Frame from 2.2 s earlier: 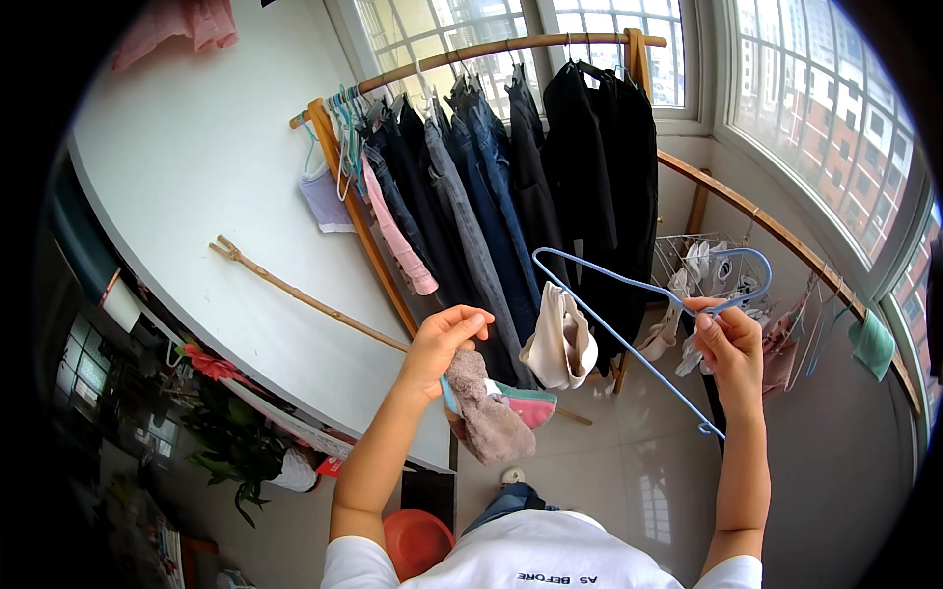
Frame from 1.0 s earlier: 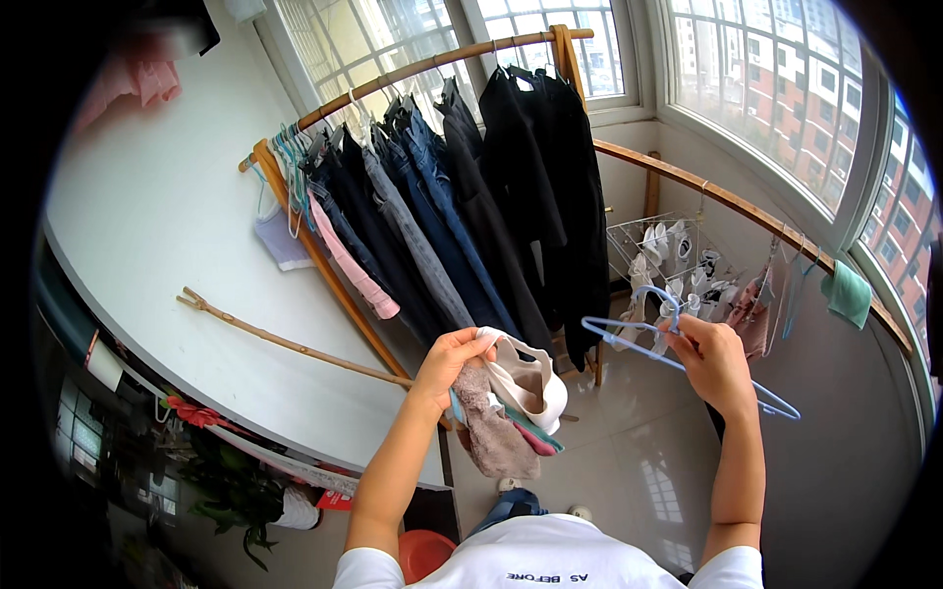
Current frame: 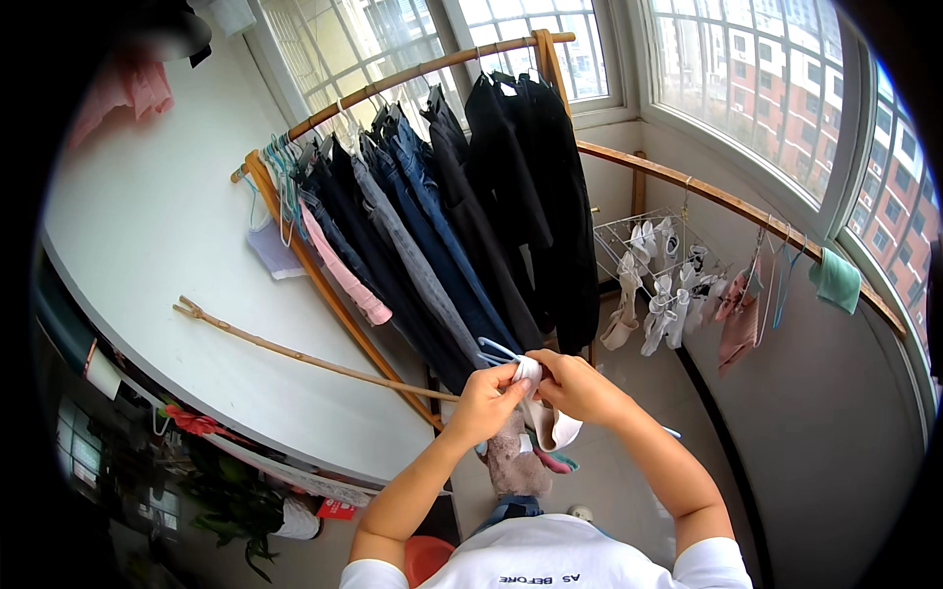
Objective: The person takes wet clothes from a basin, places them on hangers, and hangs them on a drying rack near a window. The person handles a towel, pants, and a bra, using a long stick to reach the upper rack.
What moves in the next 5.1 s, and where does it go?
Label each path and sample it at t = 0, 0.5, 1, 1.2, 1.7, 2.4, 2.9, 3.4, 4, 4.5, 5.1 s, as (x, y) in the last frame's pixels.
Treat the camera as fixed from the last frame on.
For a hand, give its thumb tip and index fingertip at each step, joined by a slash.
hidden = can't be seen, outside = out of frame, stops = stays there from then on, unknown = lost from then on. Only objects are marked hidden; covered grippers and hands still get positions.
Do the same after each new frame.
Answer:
light blue plastic hanger: (508, 353) (555, 330) (577, 336) (564, 351) (550, 323) (605, 292) (635, 268) (673, 266) (680, 280) (654, 324) (549, 320)
cream bra: (548, 412) (539, 387) (597, 399) (567, 401) (583, 396) (623, 356) (635, 366) (668, 352) (685, 351) (644, 370) (579, 402)
fuzzy brown towel: (514, 461) (489, 457) (479, 441) (497, 418) (530, 400) (566, 379) (569, 362) (573, 348) (578, 357) (529, 390) (524, 398)
pink and teal patterned towel: (554, 459) (525, 447) (521, 443) (530, 422) (491, 427) (494, 432) (479, 444) (461, 426) (469, 425) (504, 426) (535, 449)
left hand: (530, 381)/(537, 375) (494, 393)/(498, 382) (448, 332)/(462, 350) (462, 314)/(476, 334) (455, 311)/(478, 335) (525, 380)/(524, 367) (512, 397)/(503, 387) (477, 353)/(466, 364) (477, 344)/(484, 347) (515, 339)/(520, 326) (532, 357)/(529, 344)
right hand: (538, 385)/(531, 360) (552, 329)/(567, 334) (578, 364)/(580, 361) (548, 402)/(553, 371) (551, 360)/(555, 362) (613, 303)/(609, 302) (644, 280)/(638, 281) (677, 271)/(673, 273) (680, 293)/(676, 292) (644, 327)/(642, 312) (546, 348)/(544, 340)

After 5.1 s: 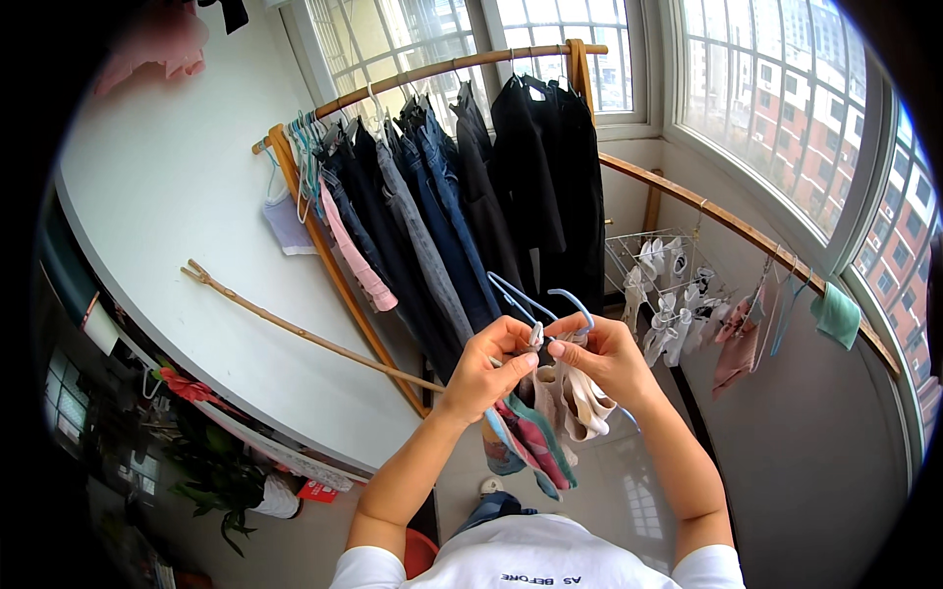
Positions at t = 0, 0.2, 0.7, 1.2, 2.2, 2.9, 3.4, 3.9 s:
light blue plastic hanger: (557, 321) (546, 334) (593, 328) (611, 336) (611, 331) (599, 320) (573, 301) (559, 303)
cream bra: (578, 403) (570, 405) (590, 393) (633, 409) (636, 393) (588, 382) (574, 334) (576, 334)
fuzzy brown towel: (525, 395) (541, 421) (508, 413) (498, 392) (516, 426) hidden hidden hidden
pink and teal patterned towel: (530, 446) (530, 458) (515, 453) (498, 439) (499, 460) (538, 439) (542, 410) (543, 425)
left hand: (537, 355)/(534, 343) (542, 360)/(542, 360) (483, 360)/(489, 363) (490, 344)/(497, 350) (504, 369)/(530, 370) (588, 325)/(592, 327) (559, 302)/(562, 315) (549, 304)/(555, 314)
right hand: (551, 348)/(550, 340) (549, 348)/(554, 354) (632, 317)/(614, 318) (676, 308)/(653, 318) (684, 293)/(660, 307) (577, 302)/(580, 305) (581, 361)/(587, 348) (551, 378)/(544, 373)

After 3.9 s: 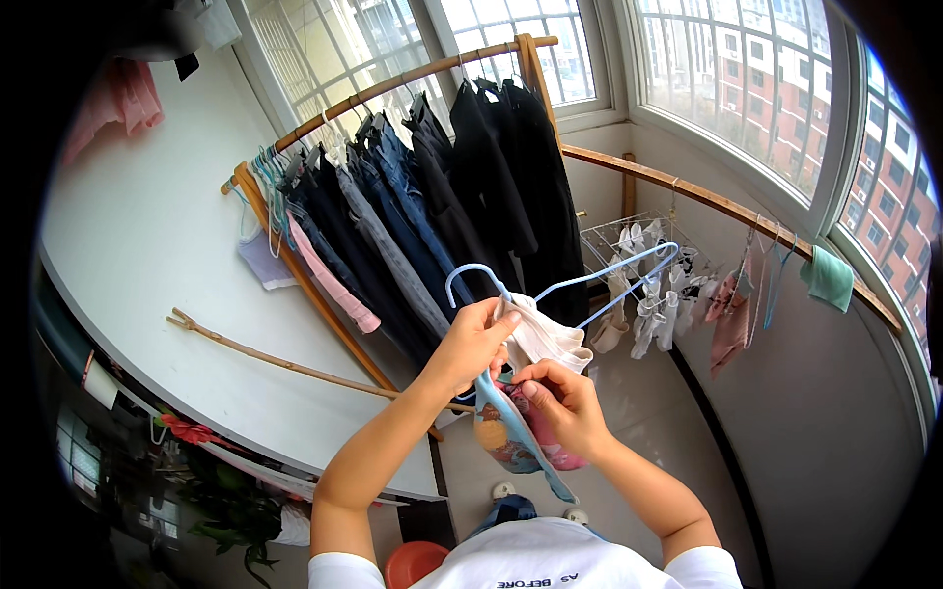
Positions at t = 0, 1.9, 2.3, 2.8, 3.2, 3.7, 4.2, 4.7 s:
light blue plastic hanger: (528, 309) (459, 357) (443, 344) (387, 270) (368, 244) (302, 212) (254, 227) (224, 299)
cream bra: (548, 339) (462, 434) (452, 425) (408, 376) (386, 351) (324, 310) (337, 304) (285, 356)
fuzzy brown towel: hidden hidden hidden (464, 481) (449, 478) (415, 459) (351, 497) (376, 496)
pink and teal patterned towel: (525, 434) (631, 422) (623, 413) (590, 357) (627, 335) (548, 311) (435, 304) (337, 331)
left hand: (517, 312)/(525, 321) (411, 367)/(422, 362) (387, 347)/(400, 341) (319, 265)/(330, 270) (309, 233)/(311, 245) (260, 184)/(263, 194) (228, 157)/(236, 165) (195, 252)/(209, 251)
right hand: (527, 387)/(519, 383) (619, 320)/(609, 333) (637, 319)/(614, 320) (622, 345)/(626, 344) (652, 310)/(661, 293) (637, 300)/(642, 299) (385, 493)/(392, 464) (428, 515)/(404, 492)

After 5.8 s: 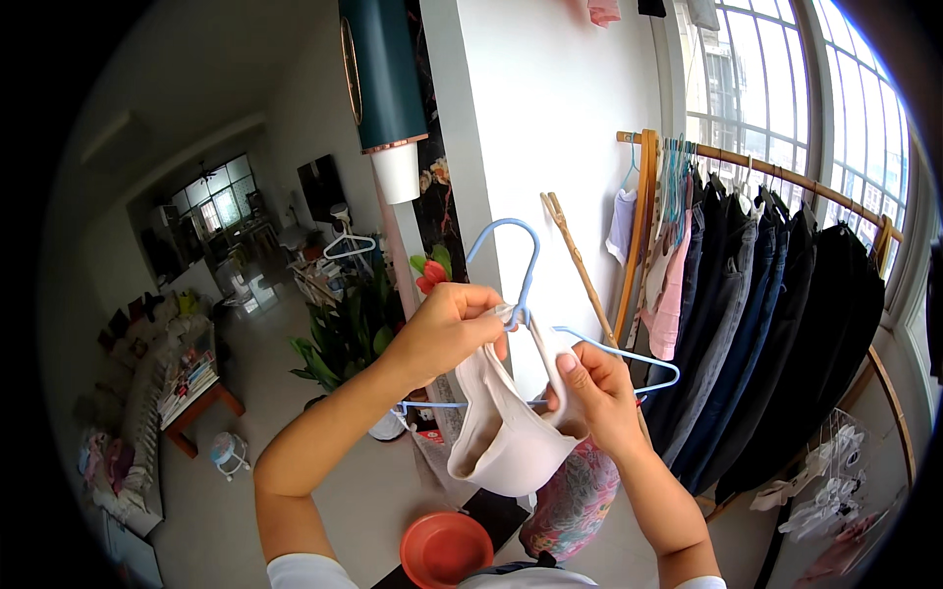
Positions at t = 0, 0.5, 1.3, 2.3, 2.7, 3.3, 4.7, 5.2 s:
light blue plastic hanger: (530, 350) (490, 350) (506, 278) (812, 277) (839, 298) (893, 236) hidden hidden
cream bra: (513, 420) (483, 414) (472, 369) (722, 343) (807, 387) (899, 342) hidden hidden
fuzzy brown towel: (442, 464) (454, 496) (420, 481) (610, 455) (691, 497) (760, 459) hidden hidden
pink and teal patterned towel: (572, 504) (610, 441) (567, 425) (799, 463) (853, 521) hidden hidden hidden
long forked wooden stick: (613, 342) (613, 342) (648, 356) (734, 410) (770, 422) (856, 394) hidden hidden
left hand: (510, 330)/(509, 334) (468, 332)/(470, 330) (477, 239)/(481, 251) (810, 213)/(806, 218) (850, 246)/(851, 242) (839, 421)/(845, 393) unknown
right hand: (562, 361)/(550, 378) (669, 311)/(669, 300) (662, 420)/(652, 428) (727, 496)/(713, 510) (757, 495)/(741, 501) (841, 443)/(825, 456) (787, 545)/(792, 522) unknown

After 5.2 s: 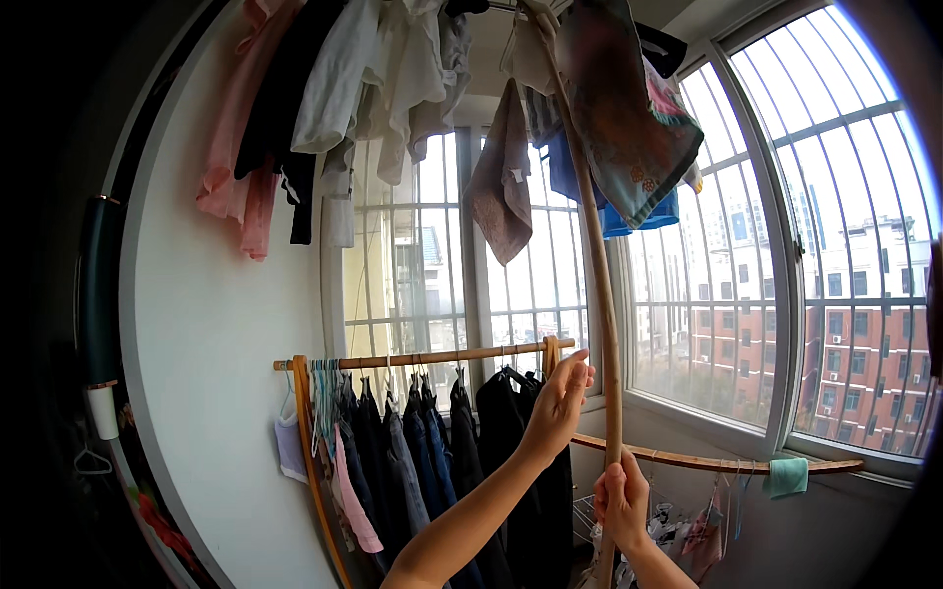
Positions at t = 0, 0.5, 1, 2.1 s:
light blue plastic hanger: (542, 22) (515, 6) outside hidden
cream bra: (533, 52) (508, 34) (510, 30) (477, 46)
fuzzy brown towel: (501, 184) (512, 115) (514, 124) (447, 129)
pink and teal patterned towel: (631, 125) (586, 63) (583, 79) (554, 112)
long forked wooden stick: (607, 309) (585, 286) (577, 286) (536, 351)
left hand: (575, 366)/(583, 353) (572, 471)/(580, 451) (591, 479)/(597, 463) outside
right hand: (610, 465)/(599, 451) (584, 299)/(576, 294) (576, 314)/(570, 305) (545, 482)/(543, 494)

